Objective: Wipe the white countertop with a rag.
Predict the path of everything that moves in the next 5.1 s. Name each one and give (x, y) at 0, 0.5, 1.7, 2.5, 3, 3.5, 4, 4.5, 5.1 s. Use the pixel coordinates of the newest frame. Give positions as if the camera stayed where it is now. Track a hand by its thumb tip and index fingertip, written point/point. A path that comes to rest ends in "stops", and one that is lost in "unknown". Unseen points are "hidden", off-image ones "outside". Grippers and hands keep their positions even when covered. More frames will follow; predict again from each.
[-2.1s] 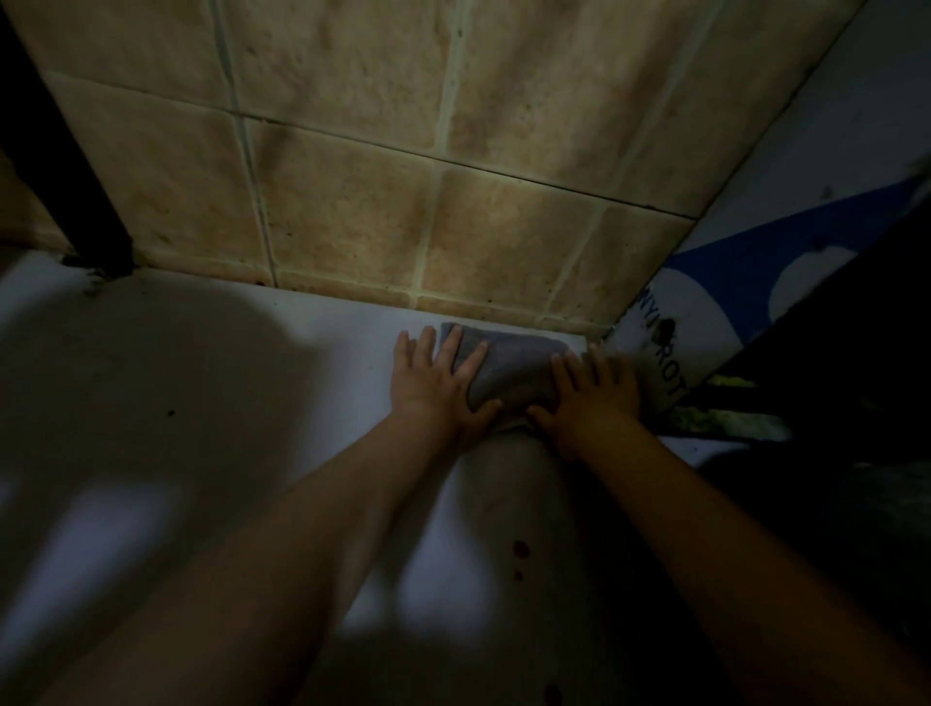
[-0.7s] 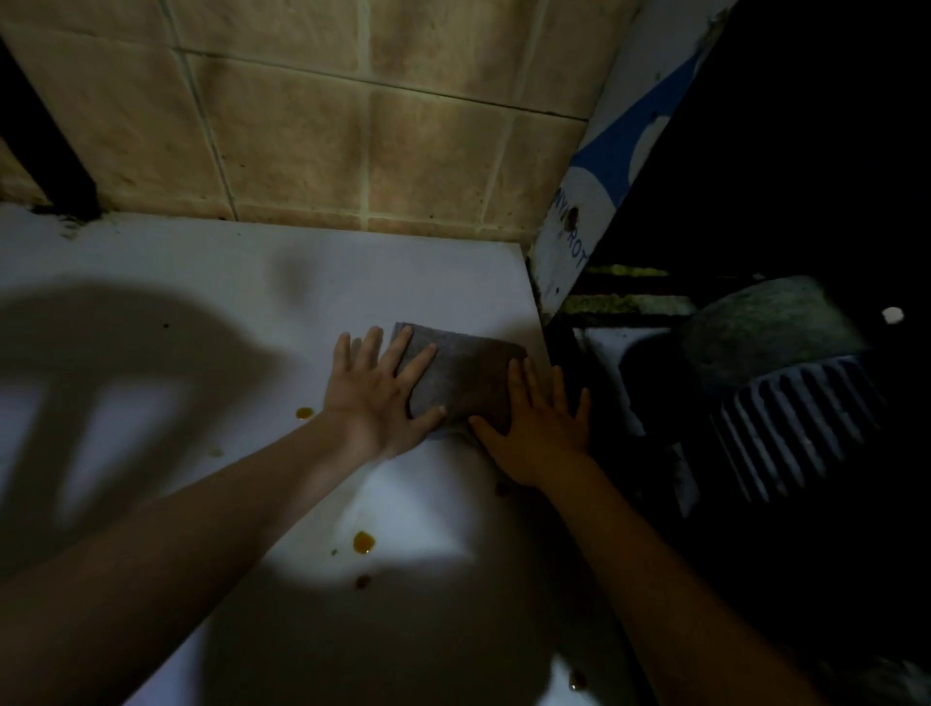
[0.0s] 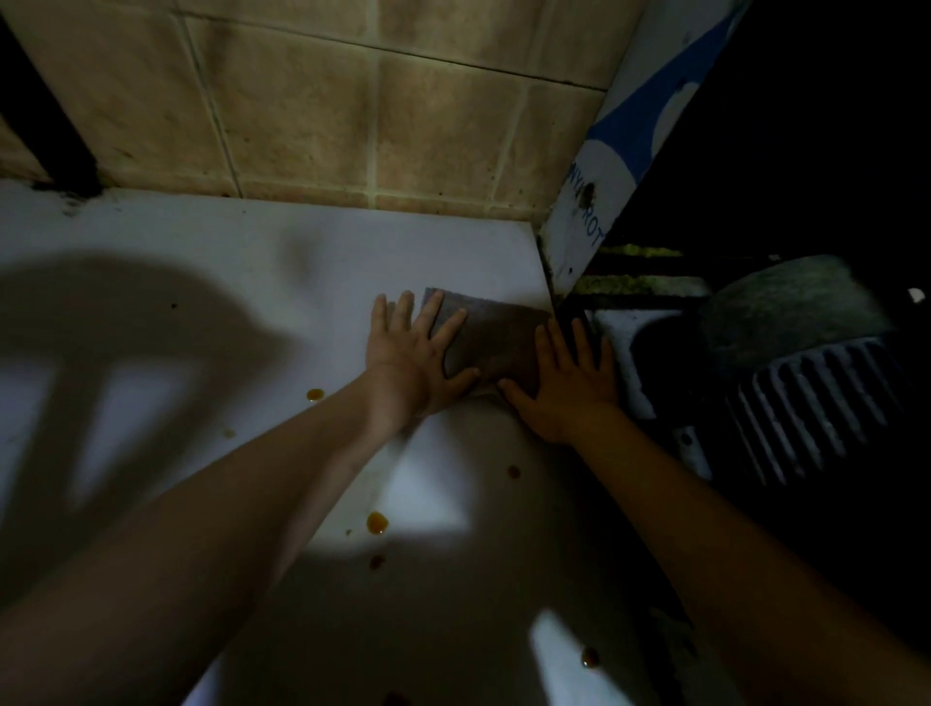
gray cloth rag: (492, 342) (483, 377) (268, 380) (181, 325) (175, 354) (161, 413) (158, 468) (189, 442) (234, 454)
left hand: (479, 363)/(463, 297) (466, 403)/(451, 329) (252, 405)/(214, 329) (170, 352)/(118, 281) (164, 385)/(110, 315) (149, 451)/(89, 374) (144, 509)/(86, 426) (174, 471)/(117, 386) (225, 486)/(170, 402)
right hand: (499, 376)/(543, 319) (488, 420)/(533, 351) (283, 417)/(322, 327) (196, 364)/(231, 274) (193, 389)/(227, 299) (183, 450)/(217, 347) (181, 511)/(216, 392) (205, 482)/(239, 366) (254, 495)/(289, 380)

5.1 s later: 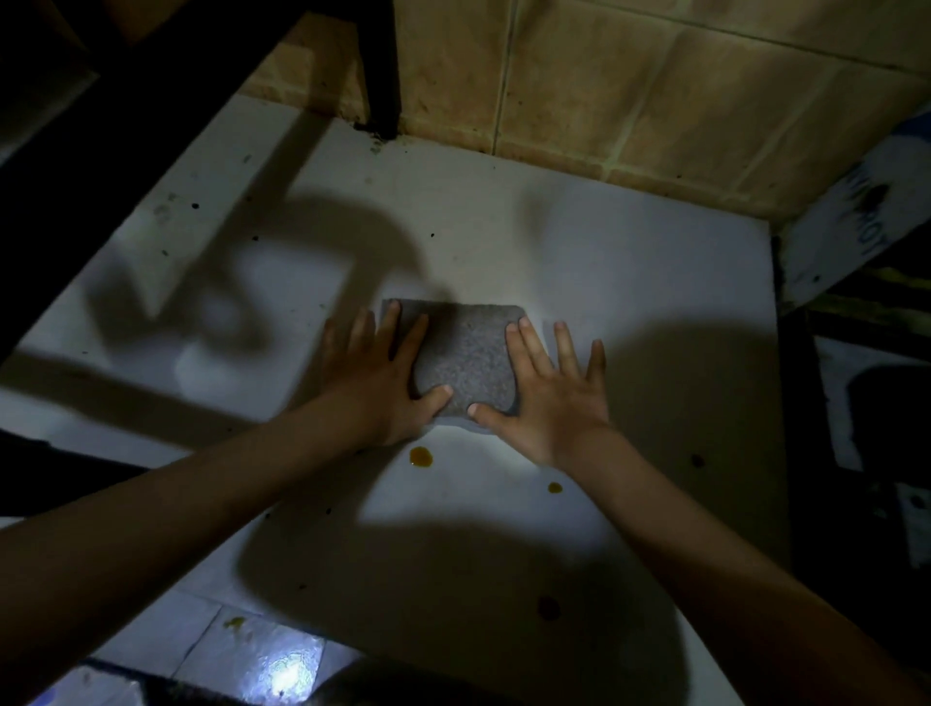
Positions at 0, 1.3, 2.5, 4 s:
gray cloth rag: (461, 360) (373, 447) (544, 429) (608, 498)
left hand: (452, 382)/(425, 306) (357, 480)/(323, 413) (528, 463)/(503, 392) (583, 550)/(562, 458)
right hand: (471, 396)/(514, 314) (380, 490)/(413, 375) (550, 472)/(599, 377) (615, 565)/(684, 465)

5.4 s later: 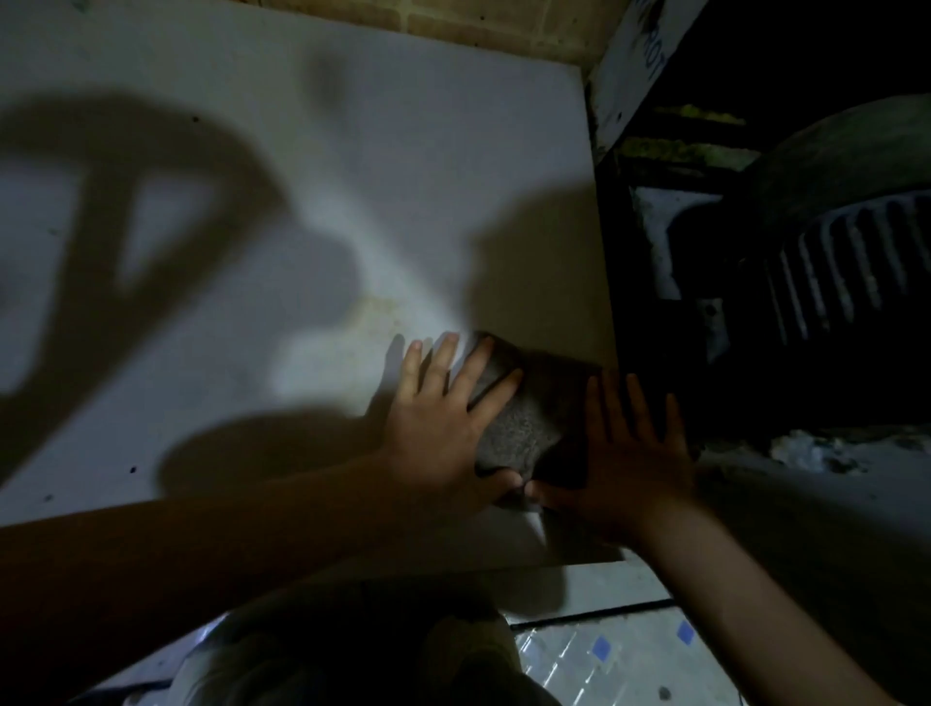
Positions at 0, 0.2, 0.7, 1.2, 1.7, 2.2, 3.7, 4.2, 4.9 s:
gray cloth rag: (535, 422) (529, 441) (478, 458) (409, 436) (327, 417) (232, 440) (195, 458) (212, 447) (294, 364)
left hand: (527, 461)/(499, 379) (519, 499)/(493, 409) (460, 525)/(437, 417) (390, 502)/(365, 395) (318, 479)/(281, 377) (223, 497)/(171, 412) (162, 540)/(129, 433) (190, 515)/(153, 386) (236, 335)/(189, 348)
right hand: (522, 466)/(592, 365) (514, 513)/(590, 392) (461, 524)/(547, 419) (396, 499)/(484, 413) (321, 481)/(406, 380) (231, 514)/(304, 375) (238, 499)/(235, 409) (253, 441)/(214, 410) (354, 357)/(328, 291)

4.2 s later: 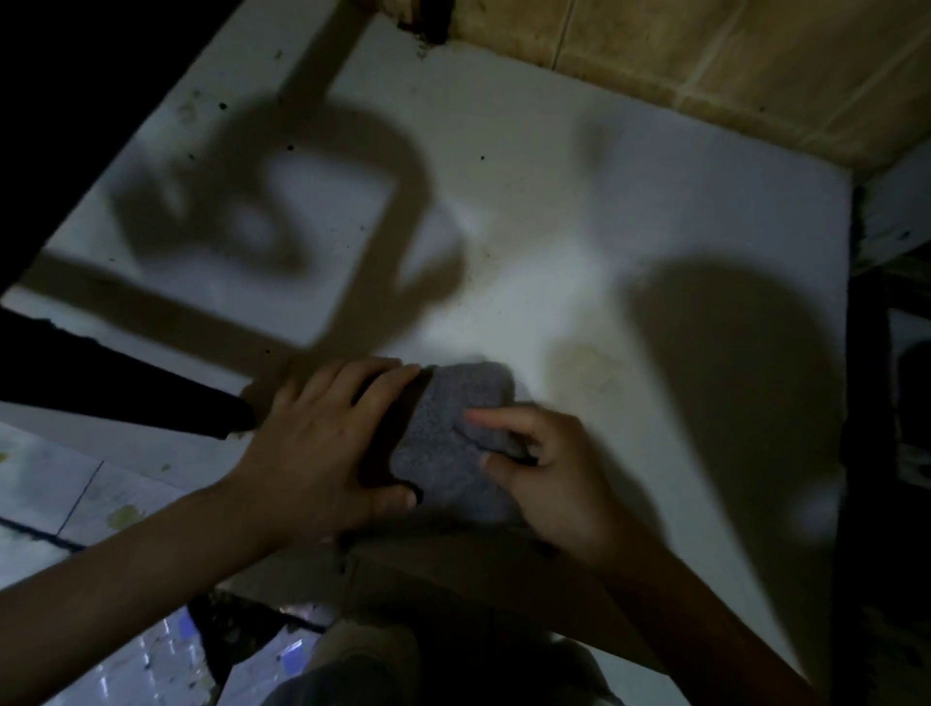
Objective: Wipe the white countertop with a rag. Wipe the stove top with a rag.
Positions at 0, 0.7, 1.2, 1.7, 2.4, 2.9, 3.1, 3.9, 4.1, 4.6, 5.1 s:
gray cloth rag: (444, 440) (528, 390) (576, 286) (593, 277) (671, 329) outside hidden hidden hidden hidden hidden
left hand: (419, 493)/(408, 369) (482, 347)/(452, 349) (544, 282)/(538, 212) (548, 285)/(529, 242) (582, 334)/(583, 237) (854, 568)/(844, 242) unknown
right hand: (473, 445)/(457, 408) (578, 399)/(585, 336) (613, 297)/(631, 241) (620, 299)/(646, 253) (720, 376)/(751, 305) unknown

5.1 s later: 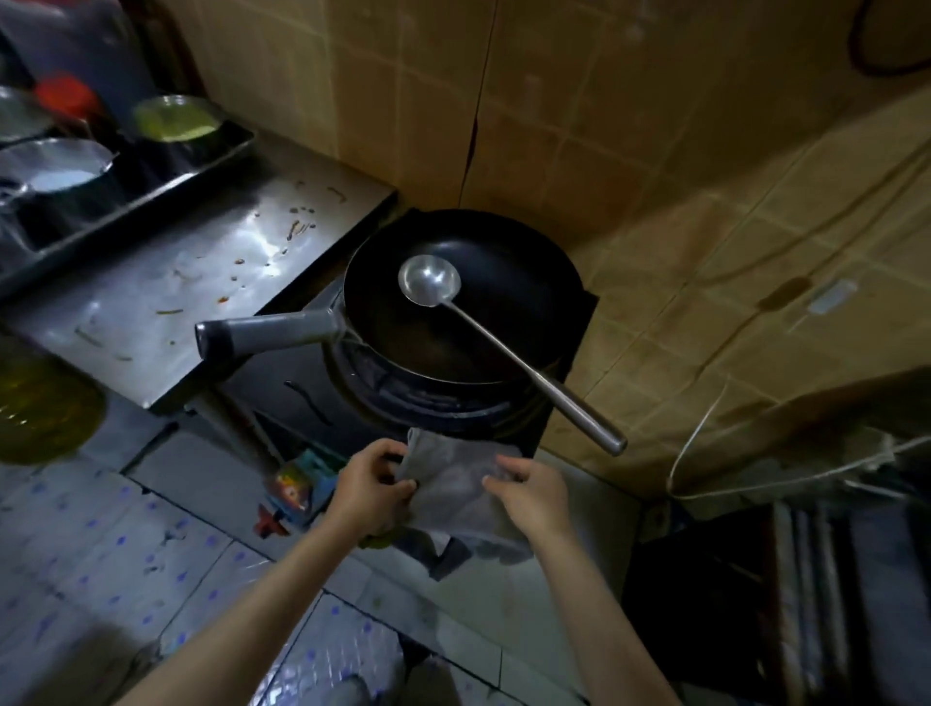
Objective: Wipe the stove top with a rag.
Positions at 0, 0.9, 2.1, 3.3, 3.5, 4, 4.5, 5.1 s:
gray cloth rag: (458, 488) (450, 476) (371, 462) (251, 371) (241, 367) (223, 362) (189, 338) (123, 306)
left hand: (413, 483)/(412, 463) (412, 490)/(409, 453) (332, 464)/(342, 426) (215, 368)/(231, 338) (203, 357)/(221, 329) (180, 351)/(196, 325) (152, 331)/(171, 305) (78, 294)/(98, 269)
right hand: (482, 475)/(495, 456) (464, 506)/(476, 454) (394, 490)/(408, 443) (252, 402)/(294, 356) (241, 396)/(283, 351) (254, 383)/(279, 357) (212, 347)/(246, 330) (159, 308)/(190, 297)

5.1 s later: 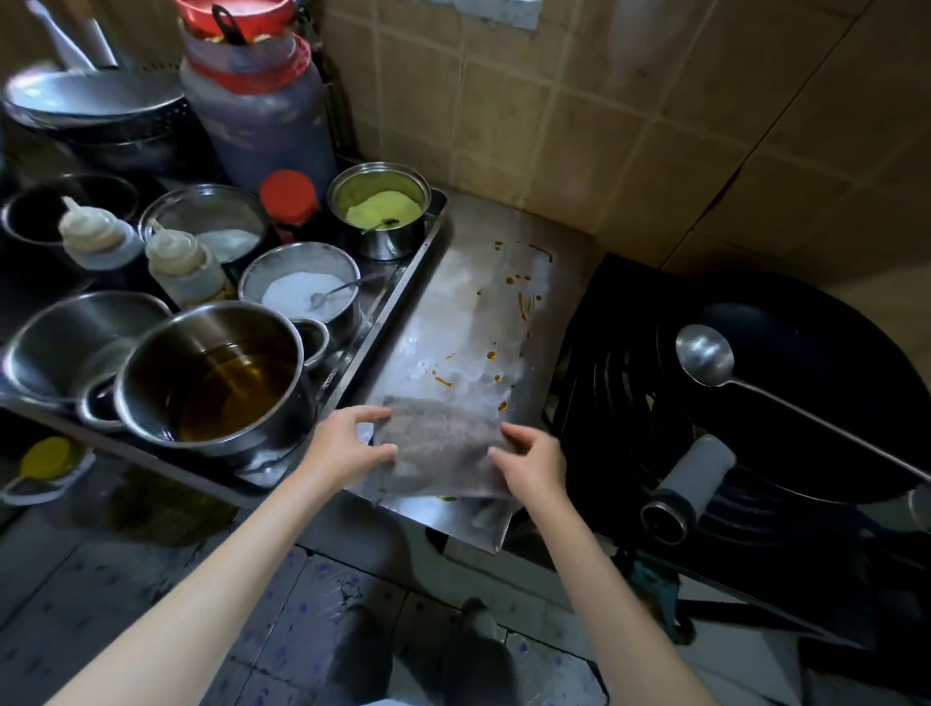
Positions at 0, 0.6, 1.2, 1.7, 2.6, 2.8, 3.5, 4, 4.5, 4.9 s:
gray cloth rag: (441, 451) (430, 464) (424, 472) (433, 440) (450, 382) (452, 373) (471, 337) (477, 312) (481, 293) (485, 279)
left hand: (398, 448)/(392, 409) (416, 474)/(410, 412) (421, 484)/(398, 417) (425, 448)/(412, 384) (444, 388)/(423, 333) (447, 379)/(426, 326) (466, 341)/(445, 293) (475, 315)/(454, 272) (480, 297)/(456, 257) (486, 283)/(462, 243)
right hand: (486, 450)/(497, 425) (443, 500)/(460, 441) (442, 496)/(456, 441) (442, 469)/(463, 415) (461, 402)/(477, 352) (463, 391)/(479, 343) (481, 354)/(496, 310) (487, 324)/(499, 282) (492, 306)/(502, 267) (498, 292)/(508, 254)

